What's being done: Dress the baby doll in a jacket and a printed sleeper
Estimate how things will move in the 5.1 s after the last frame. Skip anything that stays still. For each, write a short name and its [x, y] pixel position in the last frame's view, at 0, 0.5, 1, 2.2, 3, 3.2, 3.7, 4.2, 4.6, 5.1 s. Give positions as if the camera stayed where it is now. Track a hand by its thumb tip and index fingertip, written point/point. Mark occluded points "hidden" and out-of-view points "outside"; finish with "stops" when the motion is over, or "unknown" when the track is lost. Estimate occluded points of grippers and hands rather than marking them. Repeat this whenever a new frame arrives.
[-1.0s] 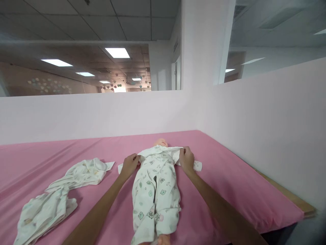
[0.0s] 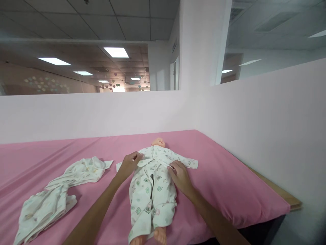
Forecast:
left hand: [143, 154]/[139, 162] [140, 160]/[139, 165] [147, 162]/[142, 169] [146, 161]/[142, 168] [158, 146]/[155, 147] [157, 147]/[154, 145] [157, 147]/[154, 146] [158, 148]/[155, 145] [155, 148]/[155, 145] [155, 149]/[155, 146]

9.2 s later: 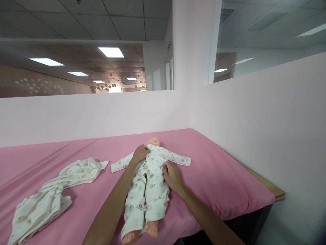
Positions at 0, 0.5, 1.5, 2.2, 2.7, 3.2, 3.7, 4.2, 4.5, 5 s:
left hand: [149, 151]/[148, 152] [149, 151]/[147, 151] [149, 151]/[147, 151] [148, 152]/[148, 152] [148, 156]/[146, 156] [148, 157]/[146, 159] [149, 157]/[146, 160] [146, 156]/[143, 160] [145, 158]/[142, 160] [146, 158]/[147, 160]

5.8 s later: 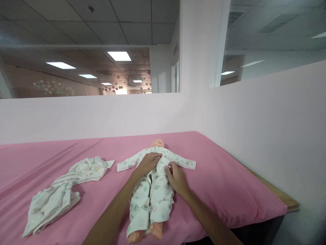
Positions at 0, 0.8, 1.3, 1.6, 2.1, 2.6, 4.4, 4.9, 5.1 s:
white printed baby jacket: [161, 159] [165, 155] [160, 153] [168, 154] [167, 156] [165, 155] [174, 160] [176, 162] [183, 164]
left hand: [159, 156]/[164, 156] [138, 157]/[136, 158] [140, 154]/[140, 157] [131, 152]/[132, 157] [125, 157]/[123, 159] [121, 156]/[124, 161] unknown
right hand: [166, 167]/[168, 167] [184, 164]/[184, 162] [167, 157]/[167, 161] [184, 155]/[183, 159] [172, 148]/[171, 149] [141, 157]/[137, 153] [188, 153]/[191, 157] [196, 160]/[195, 161] [215, 158]/[213, 159]

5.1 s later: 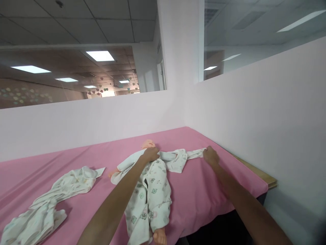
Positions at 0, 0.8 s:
left hand: [158, 155]/[158, 154] [175, 157]/[173, 152]
right hand: [205, 150]/[204, 151] [182, 153]/[181, 155]

